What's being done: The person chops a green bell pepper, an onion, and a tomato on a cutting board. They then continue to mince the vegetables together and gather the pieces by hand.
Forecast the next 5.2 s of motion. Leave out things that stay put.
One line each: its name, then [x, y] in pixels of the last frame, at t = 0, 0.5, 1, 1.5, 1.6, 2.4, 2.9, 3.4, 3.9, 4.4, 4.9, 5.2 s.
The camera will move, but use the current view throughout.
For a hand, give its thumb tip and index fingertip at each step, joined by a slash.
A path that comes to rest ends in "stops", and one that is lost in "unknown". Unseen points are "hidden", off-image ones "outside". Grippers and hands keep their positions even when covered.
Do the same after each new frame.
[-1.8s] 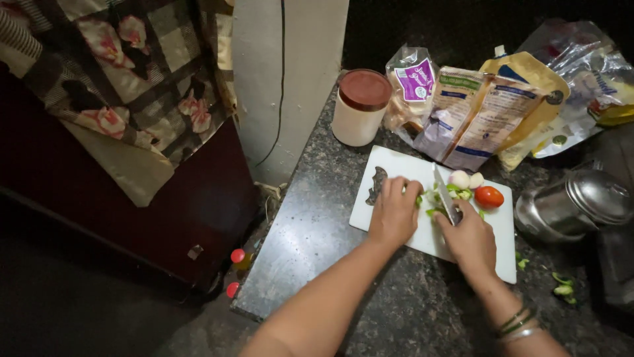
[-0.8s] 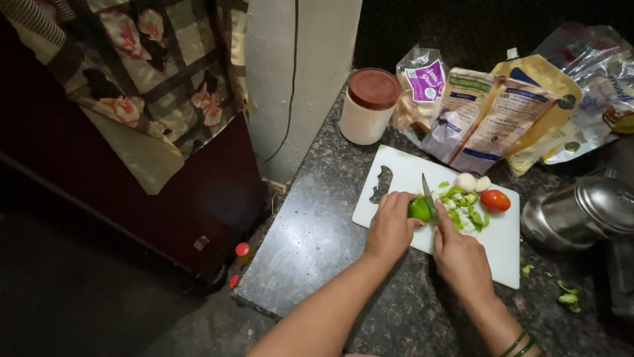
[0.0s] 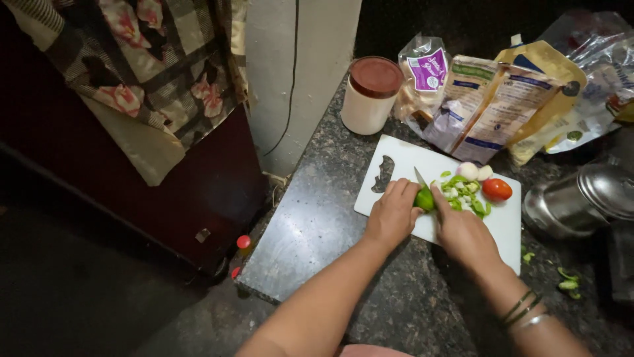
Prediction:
green-handled knife: [427, 191] [431, 193] [433, 194] [434, 196] [435, 195] [442, 199] [441, 208] [442, 208] [486, 231] [466, 210] [457, 204] [449, 190]
green bell pepper piece: [424, 199] [422, 199] [424, 203] [430, 208] [432, 208] [435, 209] [434, 205] [435, 204] [439, 200] [449, 204] [443, 202] [442, 202]
left hand: [421, 212]/[419, 190] [418, 212]/[412, 193] [422, 188]/[439, 177] [416, 211]/[436, 197] [418, 214]/[440, 196] [419, 216]/[439, 193] [420, 215]/[439, 197] [423, 217]/[441, 196] [430, 213]/[442, 192] [434, 211]/[438, 185] [440, 216]/[433, 198] [437, 215]/[431, 201]
right hand: [444, 220]/[435, 185] [443, 227]/[440, 191] [442, 224]/[435, 192] [458, 230]/[439, 196] [457, 230]/[440, 196] [469, 240]/[454, 203] [473, 247]/[446, 209] [476, 248]/[445, 209] [516, 268]/[493, 225] [473, 245]/[469, 210] [465, 240]/[464, 204] [457, 233]/[458, 196]

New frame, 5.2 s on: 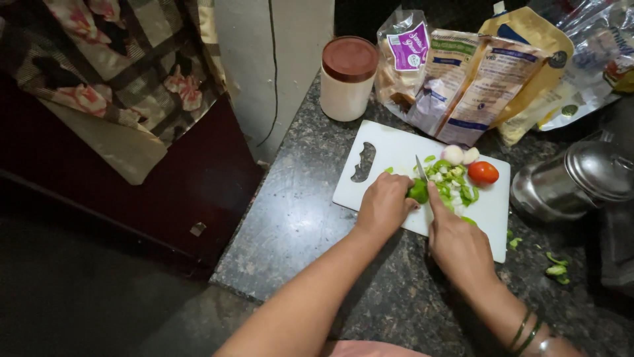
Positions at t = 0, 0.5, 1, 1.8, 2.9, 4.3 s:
green-handled knife: [425, 178] [427, 182] [436, 205] [424, 190] [426, 197] [433, 197]
right hand: [435, 223]/[434, 183] [445, 226]/[438, 188] [450, 249]/[443, 209] [438, 230]/[434, 194] [446, 239]/[435, 199] [445, 236]/[441, 196]

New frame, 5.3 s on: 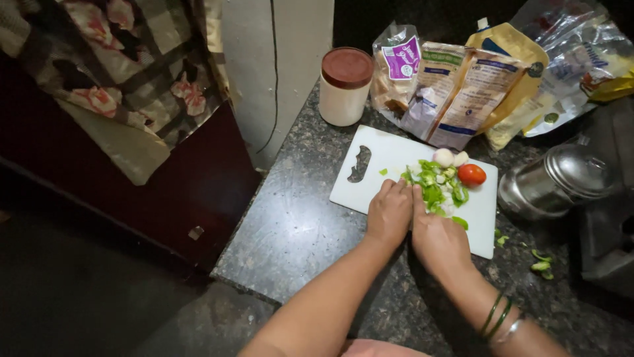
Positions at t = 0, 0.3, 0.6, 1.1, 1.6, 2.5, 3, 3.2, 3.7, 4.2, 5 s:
green-handled knife: [413, 185] [415, 193] [417, 191] [422, 203] [438, 215] [453, 178] [449, 173] [449, 175] [451, 181] [460, 195] [487, 201]
left hand: [407, 198]/[409, 193] [405, 201]/[407, 195] [403, 202]/[405, 194] [401, 203]/[404, 196] [405, 191]/[408, 188] [433, 178]/[429, 164] [442, 186]/[437, 176] [438, 182]/[440, 177] [441, 186]/[438, 179] [443, 182]/[441, 179] [466, 197]/[459, 201]
right hand: [425, 222]/[423, 188] [430, 230]/[425, 195] [434, 229]/[425, 194] [439, 244]/[430, 206] [438, 224]/[436, 194] [452, 184]/[453, 169] [451, 174]/[444, 168] [450, 173]/[440, 161] [452, 176]/[437, 174] [450, 177]/[439, 180] [470, 184]/[465, 187]

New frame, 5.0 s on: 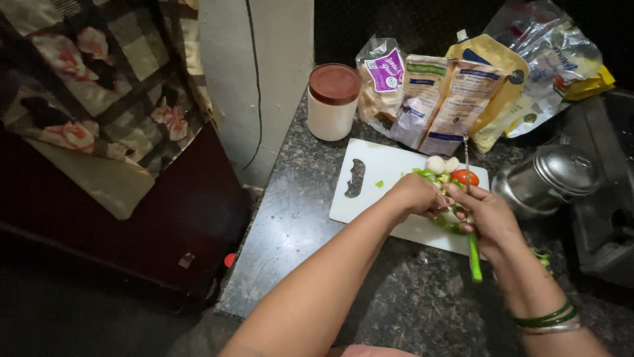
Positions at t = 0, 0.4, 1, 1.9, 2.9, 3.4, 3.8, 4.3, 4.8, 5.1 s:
green-handled knife: [470, 203] [510, 223] [560, 239] [445, 224] [430, 202] [432, 214] [456, 198] [443, 204] [442, 203] [450, 213]
pile of chopped pepper and onion: [441, 197] [441, 197] [441, 197] [441, 197] [441, 197] [441, 197] [428, 209] [422, 211] [407, 218] [401, 239]
left hand: [450, 201]/[443, 205] [486, 215]/[477, 216] [518, 233]/[520, 225] [419, 207]/[421, 198] [416, 197]/[407, 180] [405, 203]/[402, 191] [407, 211]/[412, 200] [416, 207]/[417, 200] [416, 201]/[415, 197] [425, 196]/[425, 190]
right hand: [452, 189]/[447, 192] [489, 210]/[486, 222] [536, 246]/[556, 236] [441, 199]/[426, 209] [429, 192]/[416, 196] [432, 193]/[417, 189] [429, 197]/[452, 190] [427, 216]/[437, 211] [428, 216]/[434, 208] [447, 191]/[436, 197]

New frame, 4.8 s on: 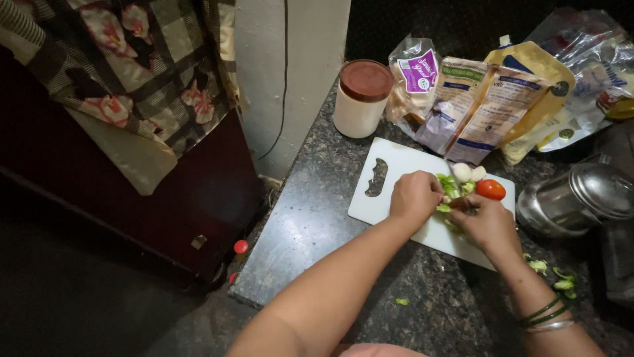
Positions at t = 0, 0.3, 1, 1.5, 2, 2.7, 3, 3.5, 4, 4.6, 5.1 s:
green-handled knife: [467, 202] [474, 212] [460, 196] [456, 197] [456, 188] [456, 190] [463, 203] [466, 211] [462, 213] [468, 220] [498, 201]
left hand: [441, 197]/[440, 193] [450, 193]/[450, 187] [450, 185]/[456, 188] [458, 196]/[454, 199] [447, 195]/[452, 200] [451, 191]/[457, 198] [455, 198]/[457, 201] [461, 199]/[451, 200] [454, 189]/[449, 195] [466, 195]/[456, 197] [438, 193]/[442, 183]
right hand: [450, 214]/[457, 207] [473, 190]/[460, 196] [463, 190]/[459, 192] [449, 205]/[456, 193] [451, 194]/[461, 172] [462, 191]/[451, 191] [465, 191]/[451, 192] [468, 196]/[459, 207] [462, 188]/[445, 188] [465, 196]/[459, 202] [470, 195]/[493, 192]

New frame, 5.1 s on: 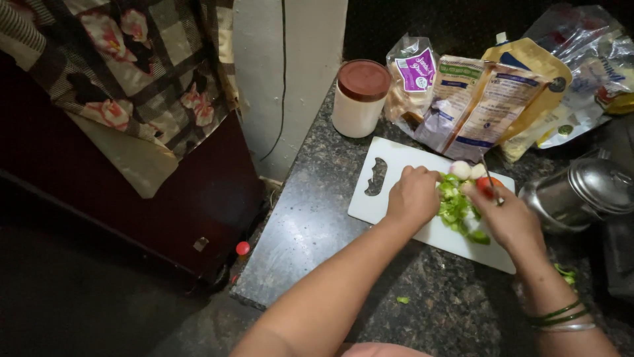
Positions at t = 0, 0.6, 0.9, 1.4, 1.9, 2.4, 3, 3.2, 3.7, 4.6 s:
green-handled knife: [497, 198] [491, 221] [493, 220] [488, 223] [496, 208] [501, 211] [497, 226] [493, 223] [485, 232] [471, 218]
pile of chopped pepper and onion: [456, 205] [456, 204] [453, 207] [455, 204] [452, 226] stops
left hand: [436, 192]/[440, 182] [440, 203]/[448, 194] [438, 203]/[448, 188] [443, 205]/[442, 198] [462, 198]/[454, 193] [451, 192]/[453, 194] [453, 197]/[456, 198] [447, 201]/[446, 200] [454, 202]/[449, 196] [462, 205]/[458, 202]
right hand: [469, 193]/[492, 189] [463, 208]/[466, 205] [468, 208]/[470, 194] [454, 209]/[461, 194] [472, 197]/[465, 188] [479, 199]/[470, 194] [469, 207]/[460, 209] [468, 212]/[461, 209] [477, 191]/[460, 212] [471, 205]/[457, 208]

